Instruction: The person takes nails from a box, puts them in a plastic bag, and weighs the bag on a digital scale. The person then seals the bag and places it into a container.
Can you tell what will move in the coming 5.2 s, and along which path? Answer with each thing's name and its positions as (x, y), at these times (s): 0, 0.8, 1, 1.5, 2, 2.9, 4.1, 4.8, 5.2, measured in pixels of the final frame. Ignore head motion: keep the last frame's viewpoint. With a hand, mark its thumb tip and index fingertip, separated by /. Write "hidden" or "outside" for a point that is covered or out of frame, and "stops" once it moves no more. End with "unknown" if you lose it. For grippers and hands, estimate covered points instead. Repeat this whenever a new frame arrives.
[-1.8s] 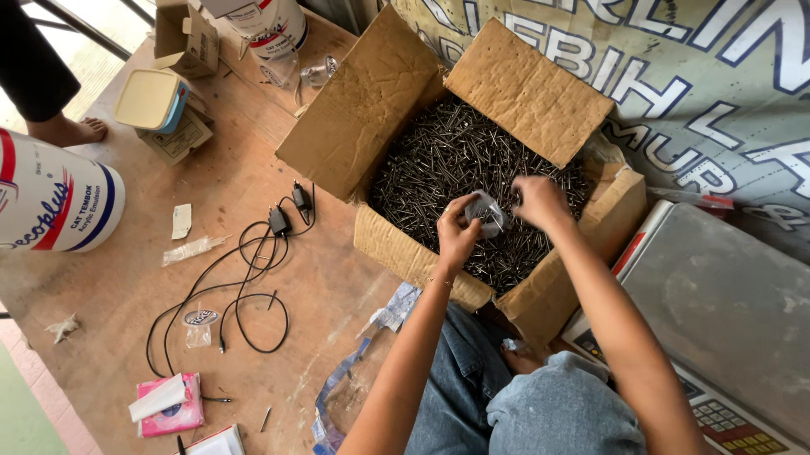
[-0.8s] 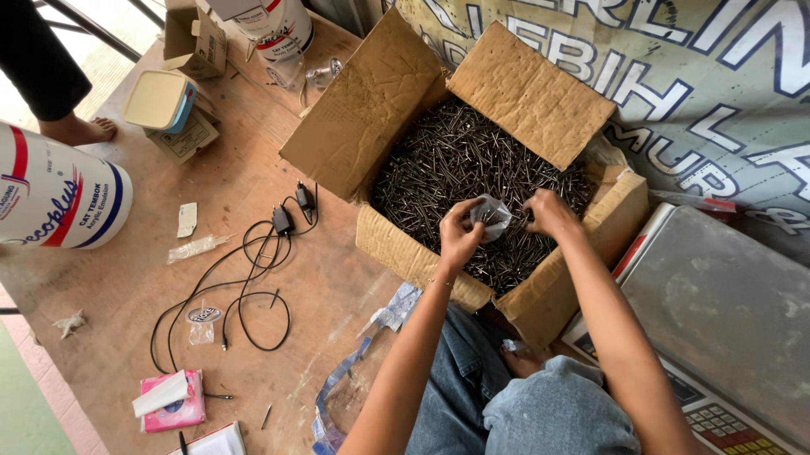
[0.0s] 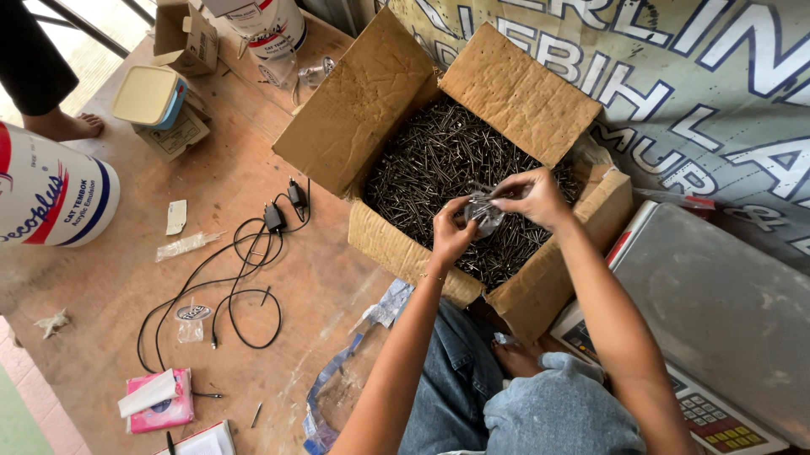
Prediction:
bunch of dark nails: hidden hidden hidden hidden hidden (518, 221) (492, 203) (486, 204) hidden
right hand: (486, 212)/(485, 193) (478, 210)/(473, 200) (487, 200)/(486, 188) (485, 211)/(481, 204) (513, 248)/(499, 206) (518, 246)/(516, 236) (487, 213)/(481, 198) (490, 198)/(486, 188) (480, 225)/(475, 195)

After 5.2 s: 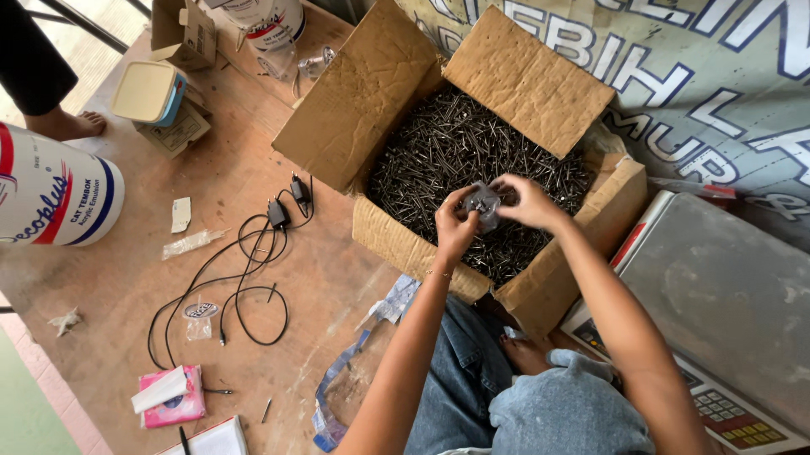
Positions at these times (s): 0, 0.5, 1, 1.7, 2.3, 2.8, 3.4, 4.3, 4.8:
bunch of dark nails: hidden hidden hidden (512, 211) (521, 188) (489, 196) hidden hidden hidden
right hand: (487, 215)/(482, 184) (512, 263)/(496, 208) (517, 257)/(496, 207) (526, 242)/(506, 221) (526, 209)/(528, 187) (497, 213)/(490, 196) (494, 197)/(503, 193) (521, 260)/(502, 210) (518, 270)/(519, 235)

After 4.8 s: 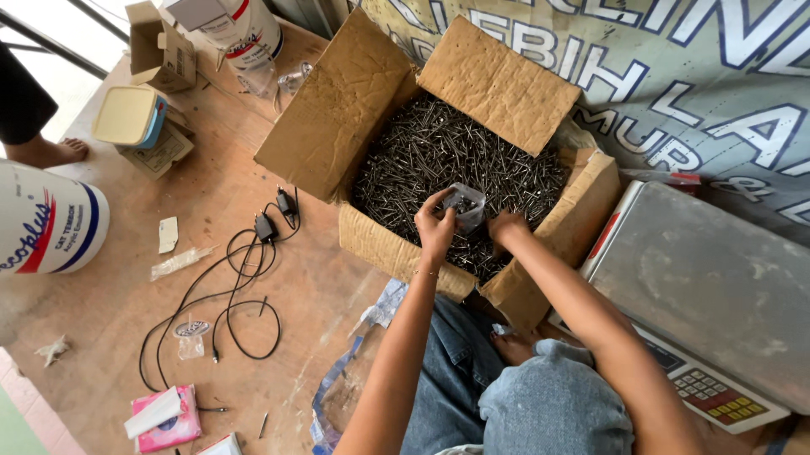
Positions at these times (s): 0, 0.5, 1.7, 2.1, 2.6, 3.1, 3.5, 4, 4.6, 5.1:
small clear plastic bag: (464, 206) (466, 207) (465, 210) (464, 204) (477, 204) (559, 203) (696, 240) (741, 269) (733, 275) (715, 276)
bunch of dark nails: hidden (491, 227) (456, 193) hidden hidden hidden hidden hidden hidden hidden
left hand: (453, 208)/(459, 181) (452, 210)/(458, 179) (452, 209)/(456, 179) (455, 207)/(454, 173) (470, 206)/(480, 175) (555, 227)/(570, 193) (706, 271)/(745, 234) (798, 291)/outside (800, 298)/outside (771, 309)/(798, 290)
right hand: (499, 269)/(499, 235) (497, 248)/(495, 236) (461, 192)/(448, 180) (459, 200)/(463, 197) (478, 203)/(480, 189) (584, 197)/(583, 188) (782, 249)/(769, 241) outside (809, 277)/outside (748, 304)/(797, 286)

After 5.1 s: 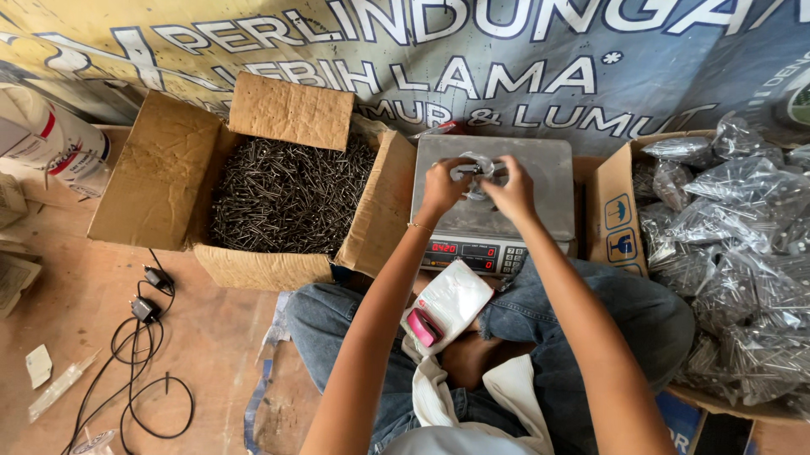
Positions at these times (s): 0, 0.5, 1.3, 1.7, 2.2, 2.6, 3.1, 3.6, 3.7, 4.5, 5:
small clear plastic bag: (477, 177) (469, 176) (467, 172) (455, 180) (455, 180) (455, 180) (455, 180) (455, 180) (455, 180) (455, 174) (469, 183)
small pinch of nails: hidden hidden hidden hidden hidden hidden (302, 218) (311, 202) (316, 192) (445, 175) (462, 153)
left hand: (478, 173)/(484, 154) (477, 207)/(471, 182) (438, 203)/(440, 182) (294, 224)/(284, 210) (280, 219)/(245, 199) (283, 222)/(263, 206) (280, 224)/(269, 211) (280, 218)/(266, 211) (286, 217)/(275, 214) (452, 188)/(454, 181) (477, 171)/(480, 165)
right hand: (472, 177)/(489, 154) (457, 206)/(453, 187) (443, 192)/(445, 184) (336, 209)/(330, 204) (285, 236)/(276, 206) (289, 239)/(273, 206) (298, 233)/(301, 221) (307, 211)/(309, 196) (319, 198)/(321, 185) (453, 181)/(454, 169) (467, 157)/(471, 144)

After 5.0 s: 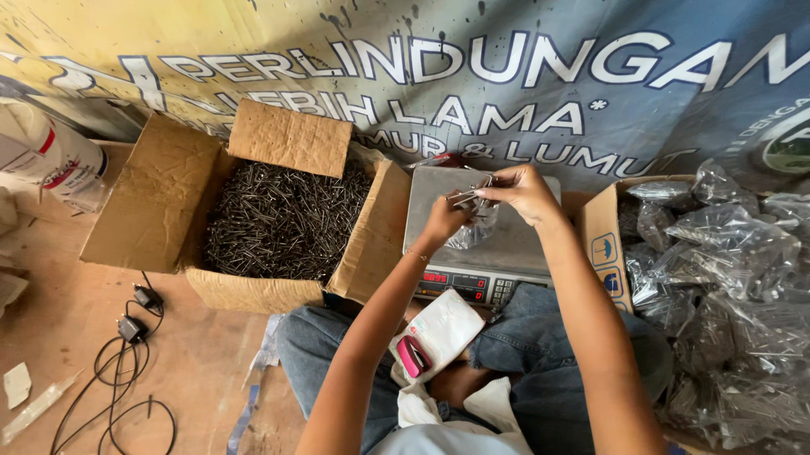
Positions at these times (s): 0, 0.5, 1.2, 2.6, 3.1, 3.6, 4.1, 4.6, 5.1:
small clear plastic bag: (472, 221) (464, 219) (461, 220) (460, 218) (456, 219) (459, 218) (474, 209) (471, 217) (463, 221)
left hand: (481, 211)/(485, 205) (464, 209)/(467, 187) (465, 204)/(464, 178) (463, 199)/(461, 168) (464, 206)/(465, 171) (466, 196)/(475, 168) (468, 193)/(475, 168) (478, 206)/(472, 179) (468, 247)/(460, 215)
right hand: (473, 199)/(477, 186) (473, 182)/(476, 173) (450, 186)/(456, 176) (483, 236)/(491, 223) (479, 197)/(482, 191) (476, 195)/(477, 185) (487, 195)/(482, 185) (461, 215)/(482, 188) (451, 252)/(456, 227)

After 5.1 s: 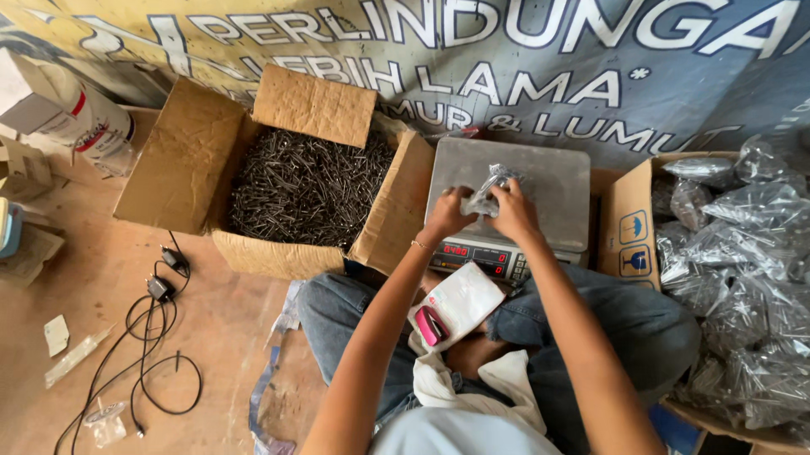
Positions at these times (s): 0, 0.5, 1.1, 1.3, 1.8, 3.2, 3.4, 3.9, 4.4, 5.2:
small clear plastic bag: (491, 192) (492, 191) (484, 199) (484, 199) (484, 199) (484, 199) (484, 199) (484, 199) (497, 201) (519, 192)
small pinch of nails: hidden hidden hidden hidden hidden hidden (343, 233) (399, 200) (514, 208) (526, 184)
left hand: (494, 218)/(488, 186) (496, 219)/(491, 185) (381, 210)/(366, 186) (322, 220)/(302, 205) (319, 241)/(310, 229) (321, 235)/(316, 228) (323, 236)/(316, 226) (331, 238)/(326, 229) (486, 244)/(489, 234) (523, 187)/(535, 161)
right hand: (477, 224)/(483, 199) (486, 223)/(489, 203) (424, 211)/(425, 197) (358, 227)/(353, 216) (266, 223)/(276, 224) (332, 245)/(339, 249) (341, 244)/(336, 242) (405, 207)/(402, 197) (517, 221)/(519, 208) (522, 181)/(530, 168)

